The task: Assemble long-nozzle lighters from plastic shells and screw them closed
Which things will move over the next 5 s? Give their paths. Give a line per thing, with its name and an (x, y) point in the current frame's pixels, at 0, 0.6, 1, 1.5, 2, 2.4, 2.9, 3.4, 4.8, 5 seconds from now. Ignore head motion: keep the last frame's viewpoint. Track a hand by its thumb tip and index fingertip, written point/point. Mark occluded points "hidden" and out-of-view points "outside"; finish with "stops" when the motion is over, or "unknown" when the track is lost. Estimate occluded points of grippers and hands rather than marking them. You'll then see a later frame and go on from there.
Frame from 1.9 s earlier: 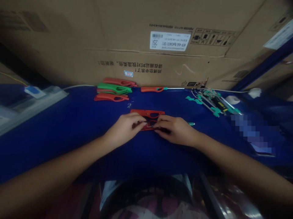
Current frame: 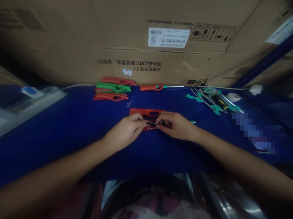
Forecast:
left hand: (146, 126)/(150, 125) (144, 125)/(147, 126) (147, 126)/(151, 124) (148, 131)/(150, 129) (148, 134)/(149, 131) (148, 133)/(152, 127) (147, 133)/(154, 125) (146, 133)/(154, 132) (145, 132)/(153, 130) (146, 134)/(152, 126)
right hand: (159, 126)/(157, 127) (158, 126)/(153, 122) (156, 125)/(152, 124) (157, 125)/(153, 126) (157, 127)/(156, 128) (158, 127)/(159, 128) (161, 129)/(162, 130) (162, 132)/(162, 132) (196, 103)/(198, 96) (197, 106)/(193, 104)

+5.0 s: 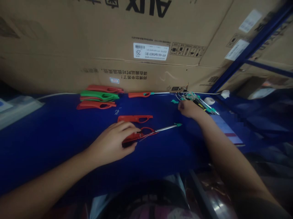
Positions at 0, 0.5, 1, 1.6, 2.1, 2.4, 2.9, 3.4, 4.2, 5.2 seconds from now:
teal plastic trigger: (181, 105) (178, 106) (169, 111) (148, 129) (144, 132) (143, 132) (143, 133) stops
left hand: (136, 141)/(141, 133) (136, 139)/(140, 131) (136, 134)/(140, 131) (138, 137)/(141, 132) (138, 138)/(140, 133) (138, 138)/(140, 133) (138, 138)/(140, 132) (138, 138)/(143, 131) (134, 142)/(146, 134) (135, 139)/(145, 133)
right hand: (181, 110)/(178, 109) (177, 108)/(177, 105) (168, 108)/(169, 108) (155, 129)/(152, 130) (150, 134)/(148, 136) (149, 134)/(148, 137) (149, 135)/(150, 136) (151, 137)/(148, 136) (190, 101)/(188, 96) (186, 100)/(187, 101)

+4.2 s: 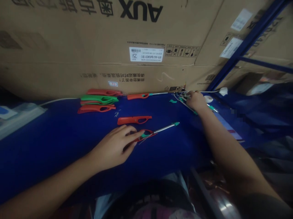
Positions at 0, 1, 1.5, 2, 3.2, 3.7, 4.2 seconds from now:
small silver and white valve piece: hidden hidden hidden (141, 118) (133, 124) (138, 128) (140, 133)
left hand: (134, 142)/(145, 134) (134, 140)/(145, 134) (135, 139)/(145, 133) (138, 133)/(141, 123) (135, 128)/(133, 127) (138, 132)/(138, 129) (140, 137)/(139, 133)
right hand: (188, 100)/(186, 95) (184, 100)/(186, 100) (188, 97)/(189, 96) (147, 121)/(148, 120) (167, 108)/(172, 101) (151, 115)/(149, 116) (143, 129)/(143, 129)

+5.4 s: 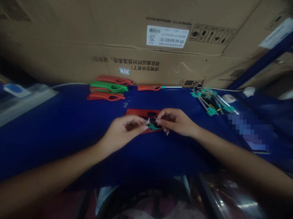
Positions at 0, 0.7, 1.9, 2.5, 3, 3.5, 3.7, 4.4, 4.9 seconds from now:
left hand: (148, 128)/(146, 123) (148, 130)/(149, 125) (148, 131)/(149, 126) (148, 130)/(149, 126) (149, 131)/(150, 128) (149, 131)/(151, 128) (149, 132)/(151, 128) (150, 131)/(152, 127) (150, 129)/(152, 125)
right hand: (156, 122)/(158, 122) (156, 126)/(156, 127) (156, 126)/(155, 128) (155, 126)/(154, 127) (154, 127)/(153, 128) (154, 127)/(152, 129) (153, 128)/(153, 130) (154, 126)/(154, 127) (153, 126)/(155, 127)

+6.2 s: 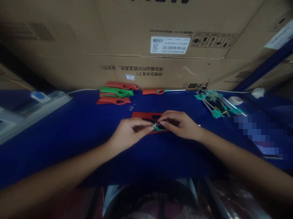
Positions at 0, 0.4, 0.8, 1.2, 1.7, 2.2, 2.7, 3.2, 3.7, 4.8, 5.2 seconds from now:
small silver and white valve piece: (154, 125) (150, 131) (148, 130) (148, 131) (148, 129) (147, 129) (148, 129) (150, 128) (150, 129) (154, 130) (154, 130)
left hand: (153, 129)/(154, 125) (147, 133)/(148, 132) (146, 132)/(147, 131) (146, 133)/(146, 131) (146, 131)/(146, 130) (145, 131)/(145, 130) (146, 131)/(146, 129) (147, 131)/(147, 128) (147, 131)/(147, 129) (147, 132)/(148, 131) (147, 132)/(149, 126)
right hand: (162, 124)/(158, 123) (170, 128)/(167, 124) (172, 130)/(171, 127) (171, 129)/(171, 130) (172, 128)/(172, 130) (173, 128)/(172, 130) (173, 127)/(172, 132) (175, 127)/(175, 132) (177, 127)/(175, 133) (174, 128)/(175, 128) (167, 129)/(164, 130)

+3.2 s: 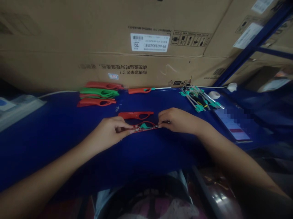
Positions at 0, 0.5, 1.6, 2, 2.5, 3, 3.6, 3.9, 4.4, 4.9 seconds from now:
red plastic half shell: (136, 115) (136, 115) (136, 115) (136, 115) (136, 115) (136, 115) (137, 115) (146, 116) (140, 122) (141, 125)
left hand: (134, 131)/(135, 129) (134, 131)/(135, 129) (134, 132)/(135, 131) (134, 133)/(136, 126) (134, 135)/(147, 130) (134, 135)/(147, 130) (131, 135)/(134, 126) (133, 133)/(135, 129) (134, 128)/(135, 118) (134, 132)/(136, 125)
right hand: (161, 125)/(161, 130) (163, 125)/(161, 130) (160, 126)/(162, 125) (153, 128)/(151, 129) (155, 127)/(151, 129) (156, 127)/(151, 129) (159, 118)/(147, 118) (158, 119)/(158, 118) (152, 115)/(154, 115) (151, 130)/(145, 121)

